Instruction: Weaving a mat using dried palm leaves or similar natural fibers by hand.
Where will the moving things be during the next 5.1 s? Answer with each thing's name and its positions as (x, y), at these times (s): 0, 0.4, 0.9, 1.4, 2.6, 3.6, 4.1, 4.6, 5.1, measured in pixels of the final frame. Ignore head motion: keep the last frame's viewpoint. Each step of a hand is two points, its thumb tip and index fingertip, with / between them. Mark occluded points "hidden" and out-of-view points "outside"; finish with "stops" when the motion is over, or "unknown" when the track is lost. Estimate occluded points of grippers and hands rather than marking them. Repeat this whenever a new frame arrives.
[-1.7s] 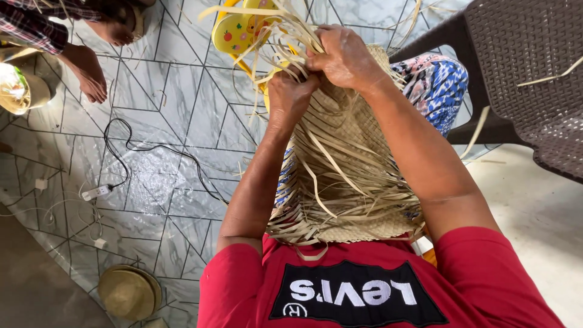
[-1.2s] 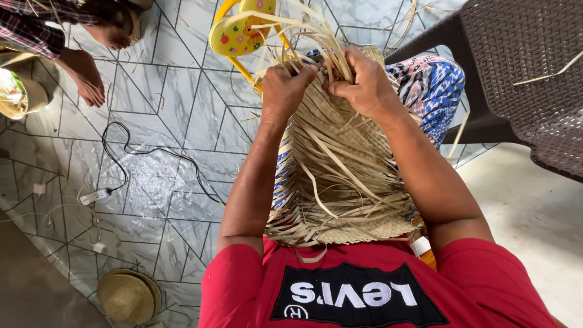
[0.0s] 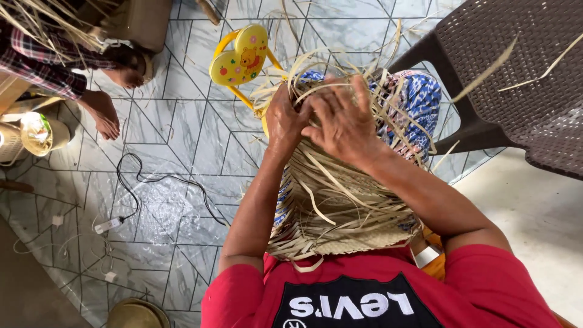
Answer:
partly woven palm leaf mat: (344, 178) (331, 169) (328, 172) (328, 168) (346, 163) (339, 170) (335, 170) (335, 167) (332, 165)
left hand: (314, 98)/(301, 95) (292, 76)/(289, 83) (97, 46)/(119, 54) (276, 121)/(271, 127) (299, 118)/(297, 129) (283, 113)/(285, 124) (299, 117)/(301, 102) (302, 107)/(305, 93) (292, 97)/(276, 73)
right hand: (301, 128)/(313, 95) (310, 147)/(327, 112) (313, 161)/(336, 122) (324, 156)/(335, 121) (466, 190)/(457, 183) (334, 82)/(324, 86) (313, 82)/(311, 84) (310, 84)/(314, 82) (312, 84)/(316, 82)

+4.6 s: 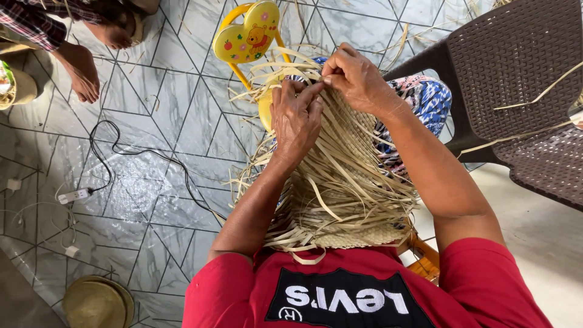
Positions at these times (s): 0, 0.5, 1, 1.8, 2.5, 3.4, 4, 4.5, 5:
left hand: (315, 100)/(321, 85) (305, 88)/(293, 59) (222, 150)/(234, 155) (167, 253)/(174, 262) (301, 101)/(297, 110) (302, 107)/(300, 112) (304, 106)/(300, 112) (301, 109)/(303, 106) (299, 112)/(294, 113)
right hand: (326, 78)/(331, 76) (329, 78)/(333, 76) (331, 75)/(327, 68) (316, 86)/(330, 64) (312, 87)/(322, 66) (347, 56)/(339, 63) (344, 67)/(343, 71) (333, 68)/(341, 47) (295, 98)/(299, 97)

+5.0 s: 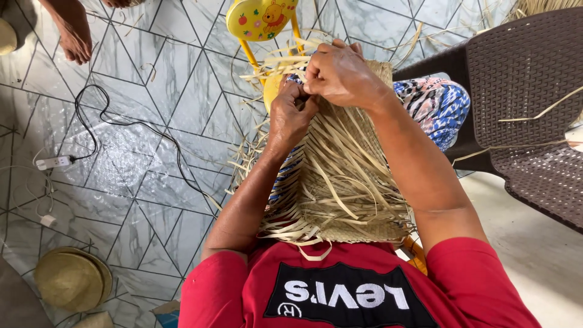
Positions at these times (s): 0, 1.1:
right hand: (312, 87)/(316, 86) (411, 54)/(408, 78)

